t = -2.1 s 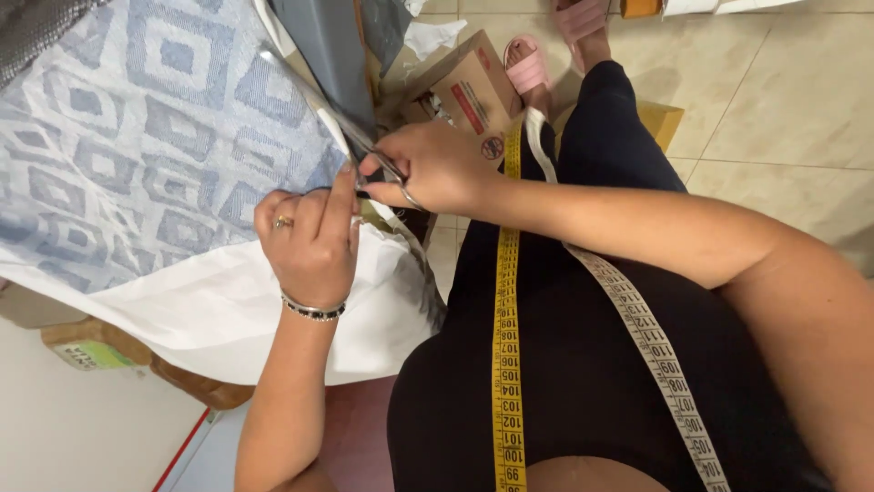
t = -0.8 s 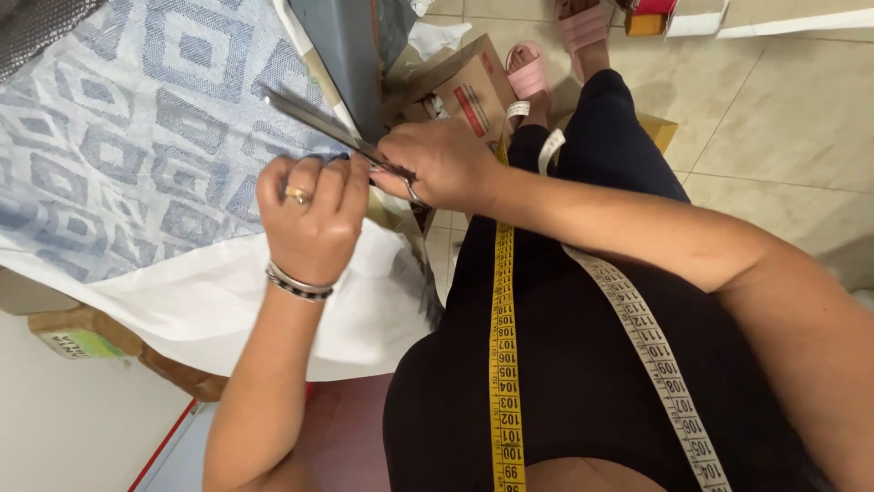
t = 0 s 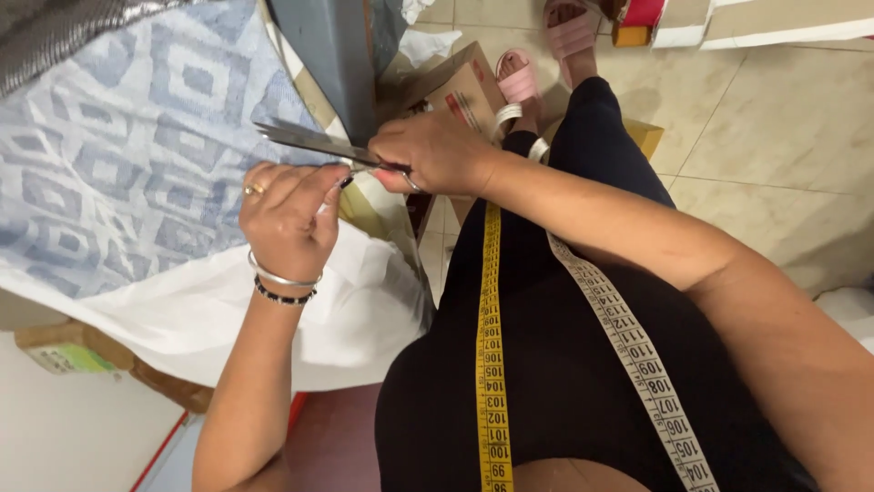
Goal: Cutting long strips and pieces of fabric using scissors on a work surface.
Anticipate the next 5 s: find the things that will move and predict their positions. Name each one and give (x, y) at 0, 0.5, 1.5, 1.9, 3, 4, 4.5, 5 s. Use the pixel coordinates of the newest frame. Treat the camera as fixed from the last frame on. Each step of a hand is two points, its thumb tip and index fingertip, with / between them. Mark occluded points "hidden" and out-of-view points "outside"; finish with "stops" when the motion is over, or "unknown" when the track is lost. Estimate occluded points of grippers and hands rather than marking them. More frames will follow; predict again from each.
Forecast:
metal scissors: (348, 152) (414, 135) (342, 121) (365, 84) (379, 40) (484, 122) (452, 176) (446, 177)
blue diamond-patterned fabric with white lining: (150, 150) (159, 157) (104, 206) (115, 236) (263, 178) (160, 206) stops
left hand: (339, 176)/(345, 172) (342, 160)/(346, 159) (208, 201)/(238, 190) (274, 220)/(287, 228) (374, 172)/(357, 153) (327, 122)/(352, 118) (349, 103)/(351, 119) (323, 125)/(352, 121)
right hand: (372, 174)/(397, 168) (415, 204)/(435, 202) (338, 171)/(335, 169) (348, 146)/(347, 141) (385, 111)/(377, 102) (501, 185)/(514, 166) (480, 236)/(505, 207) (475, 240)/(498, 222)

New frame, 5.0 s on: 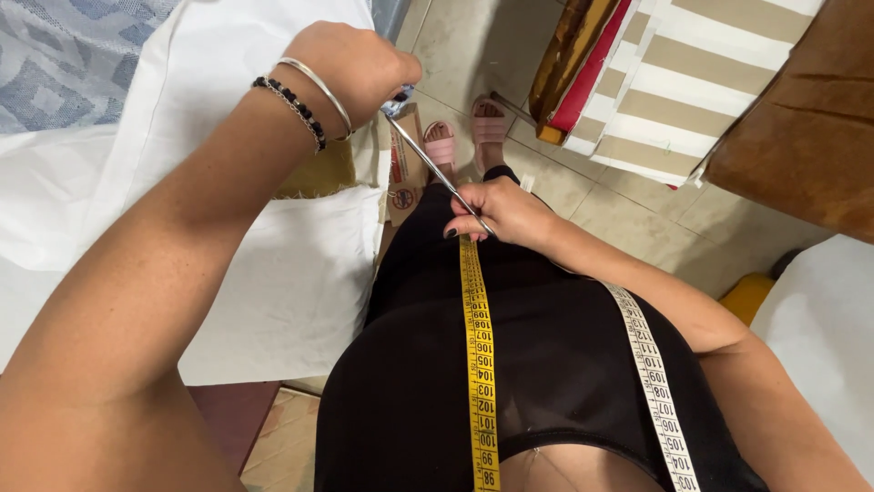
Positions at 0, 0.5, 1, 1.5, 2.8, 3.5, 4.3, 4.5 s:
metal scissors: (437, 172) (443, 174) (441, 164) (443, 163) (443, 150) (432, 130) (478, 48) (509, 87)
blue diamond-patterned fabric with white lining: (130, 82) (136, 83) (140, 81) (140, 82) (138, 80) (119, 48) outside outside
left hand: (346, 84)/(372, 93) (377, 75)/(381, 85) (392, 72)/(383, 87) (390, 68)/(382, 88) (398, 65)/(393, 71) (393, 32)/(409, 47) (347, 78)/(358, 56) (338, 34)/(346, 46)
right hand: (447, 233)/(468, 223) (449, 234)/(471, 220) (452, 226)/(475, 208) (453, 225)/(477, 208) (460, 211)/(487, 189) (452, 203)/(477, 167) (448, 104)/(462, 101) (488, 129)/(502, 117)

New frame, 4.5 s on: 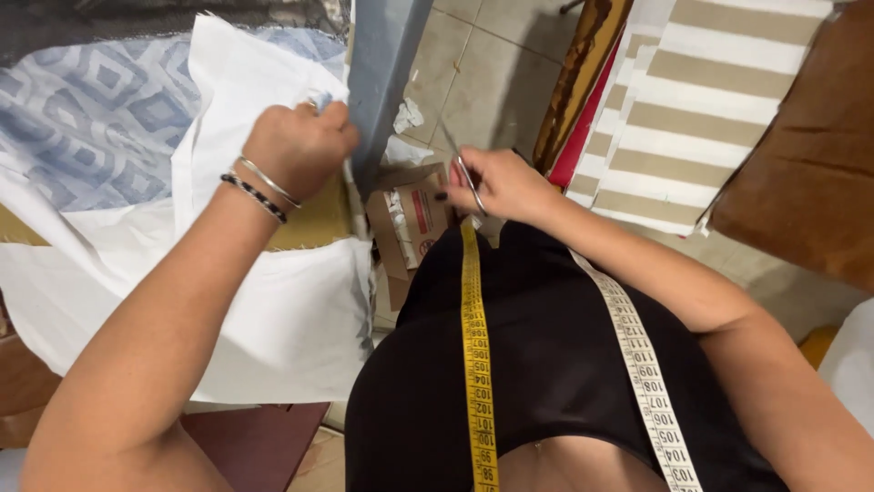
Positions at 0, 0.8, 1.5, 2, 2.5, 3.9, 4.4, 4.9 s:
metal scissors: (460, 164) (405, 176) (400, 161) (393, 165) (389, 156) (394, 129) (402, 127) (439, 133)
blue diamond-patterned fabric with white lining: (157, 120) (153, 124) (141, 125) (138, 121) (130, 120) (126, 93) (101, 94) (122, 92)
left hand: (330, 135)/(335, 143) (313, 116)/(335, 139) (307, 103)/(329, 121) (308, 99)/(332, 120) (294, 79)/(327, 100) (286, 27)/(327, 60) (264, 40)/(267, 61) (324, 74)/(321, 89)
right hand: (443, 197)/(459, 186) (413, 233)/(453, 194) (418, 231)/(459, 189) (400, 235)/(462, 201) (401, 223)/(452, 183) (401, 196)/(452, 162) (427, 196)/(467, 166) (440, 189)/(462, 167)

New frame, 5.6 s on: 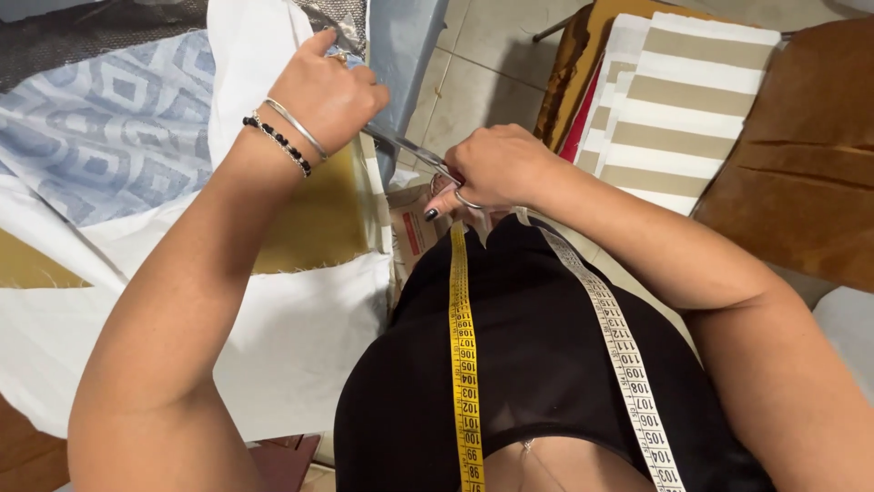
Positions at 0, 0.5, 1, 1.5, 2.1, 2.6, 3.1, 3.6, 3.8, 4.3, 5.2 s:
metal scissors: (421, 154) (418, 150) (418, 143) (420, 133) (408, 70) (388, 92) (421, 137) (407, 127) (401, 126) (404, 116) (395, 103)
blue diamond-patterned fabric with white lining: (157, 130) (160, 133) (159, 132) (154, 133) (148, 129) (127, 122) (151, 119) (150, 120) (146, 117) (143, 116) (139, 106)
left hand: (334, 93)/(359, 110) (336, 94)/(366, 103) (331, 100)/(363, 110) (331, 97)/(364, 93) (351, 98)/(354, 97) (338, 59)/(346, 63) (326, 81)/(357, 93) (332, 78)/(357, 88) (320, 68)/(358, 75) (320, 55)/(359, 64) (316, 41)/(356, 50)
right hand: (430, 217)/(481, 187) (422, 203)/(466, 171) (449, 175)/(467, 160) (447, 178)/(468, 153) (367, 128)/(377, 118) (382, 140)/(387, 135) (448, 206)/(487, 172) (416, 183)/(461, 153) (405, 182)/(454, 151) (409, 174)/(458, 140) (407, 160)/(452, 130)

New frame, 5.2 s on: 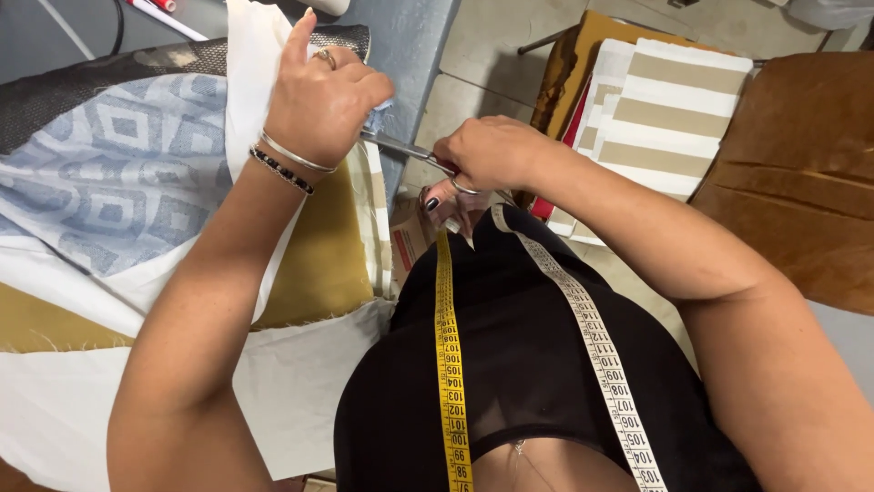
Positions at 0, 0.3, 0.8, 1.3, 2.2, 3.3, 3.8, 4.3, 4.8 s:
metal scissors: (412, 152) (414, 149) (413, 144) (415, 132) (521, 120) (363, 94) (336, 95) (333, 83) (323, 85)
blue diamond-patterned fabric with white lining: (157, 167) (154, 163) (149, 160) (139, 144) (104, 162) (166, 167) (167, 171) (171, 171) (160, 165)
black shiny mesh fabric: (164, 60) (164, 60) (164, 60) (164, 60) (164, 60) (223, 51) (232, 62) (231, 50) (241, 48)
left hand: (333, 92)/(373, 100) (338, 83)/(372, 92) (334, 74)/(369, 86) (329, 48)/(366, 44) (304, 120)/(312, 144) (347, 158)/(343, 158) (339, 158)/(337, 155) (342, 130)/(331, 131) (309, 124)/(307, 109)
right hand: (427, 209)/(466, 173) (433, 207)/(466, 173) (434, 205)/(471, 168) (436, 192)/(464, 150) (500, 174)/(517, 163) (359, 108)/(334, 76) (359, 95)/(335, 72) (366, 91)/(337, 68) (353, 97)/(338, 68)

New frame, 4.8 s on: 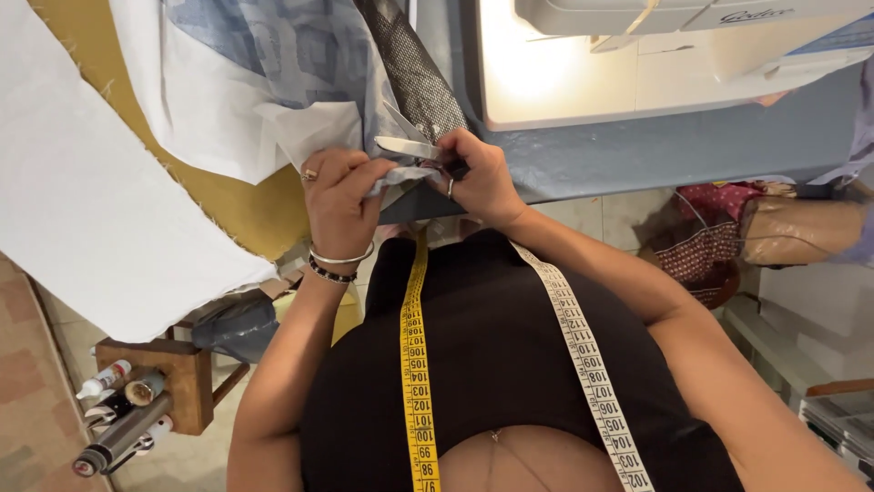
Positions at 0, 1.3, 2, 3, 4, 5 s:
metal scissors: (421, 148) (477, 203) (449, 235) (445, 228) (440, 232) (432, 144)
blue diamond-patterned fabric with white lining: (280, 71) (293, 99) (303, 72) (308, 59) (307, 62) (302, 32)
black shiny mesh fabric: (412, 71) (426, 105) (426, 105) (426, 105) (426, 105) (413, 83)
left hand: (384, 170)/(395, 164) (394, 193)/(400, 190) (404, 187)/(411, 184) (405, 181)/(411, 184) (403, 182)/(408, 185) (386, 160)/(398, 156)
right hand: (424, 174)/(439, 155) (491, 256)/(490, 238) (466, 287)/(461, 283) (457, 289)/(463, 287) (452, 289)/(460, 290) (425, 170)/(435, 174)

